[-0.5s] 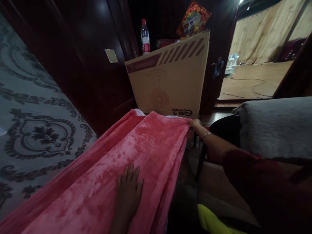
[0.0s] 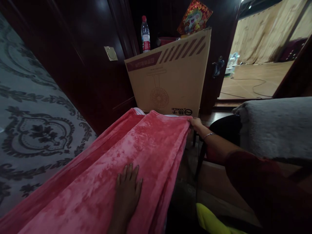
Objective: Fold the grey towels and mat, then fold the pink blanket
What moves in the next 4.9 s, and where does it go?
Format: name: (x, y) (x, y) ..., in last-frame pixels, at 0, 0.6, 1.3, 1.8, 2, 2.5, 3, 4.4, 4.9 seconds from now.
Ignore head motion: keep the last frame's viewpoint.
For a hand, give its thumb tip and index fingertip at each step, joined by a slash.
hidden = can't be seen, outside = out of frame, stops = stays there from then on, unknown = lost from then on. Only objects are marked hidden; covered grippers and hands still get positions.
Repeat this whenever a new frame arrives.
pink fleece blanket: (122, 179) (122, 181) (132, 163) (132, 163) (132, 163) (134, 150) (134, 151) (133, 152) (131, 153)
left hand: (137, 179)/(137, 168) (138, 179)/(138, 168) (144, 183)/(144, 169) (142, 173)/(144, 161) (144, 149)/(142, 141) (144, 147)/(141, 139) (145, 147)/(141, 139) (121, 142)/(121, 145) (122, 142)/(121, 145)
right hand: (187, 118)/(188, 120) (187, 121)/(188, 122) (168, 138)/(164, 130) (157, 132)/(155, 127) (153, 127)/(151, 123) (151, 116)/(152, 112) (149, 115)/(149, 115) (149, 116)/(150, 116) (153, 116)/(158, 117)

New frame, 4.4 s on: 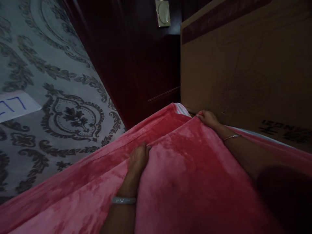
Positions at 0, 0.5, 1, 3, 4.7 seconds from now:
pink fleece blanket: (163, 189) (159, 197) (161, 207) (225, 174) hidden
left hand: (149, 147)/(148, 150) (150, 147)/(149, 149) (150, 144)/(149, 146) (196, 116)/(191, 117) (170, 227)/(170, 202)
right hand: (197, 116)/(197, 117) (206, 118)/(213, 122) (256, 138)/(263, 141) (262, 139)/(270, 147) unknown

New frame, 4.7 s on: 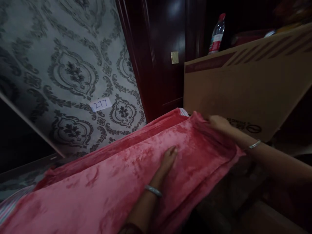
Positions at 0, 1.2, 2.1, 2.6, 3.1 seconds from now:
pink fleece blanket: (129, 182) (129, 182) (130, 176) (132, 177) (119, 186)
left hand: (177, 151)/(177, 148) (154, 141)/(148, 136) (151, 143)/(150, 136) (150, 137)/(149, 136) (147, 137)/(144, 131)

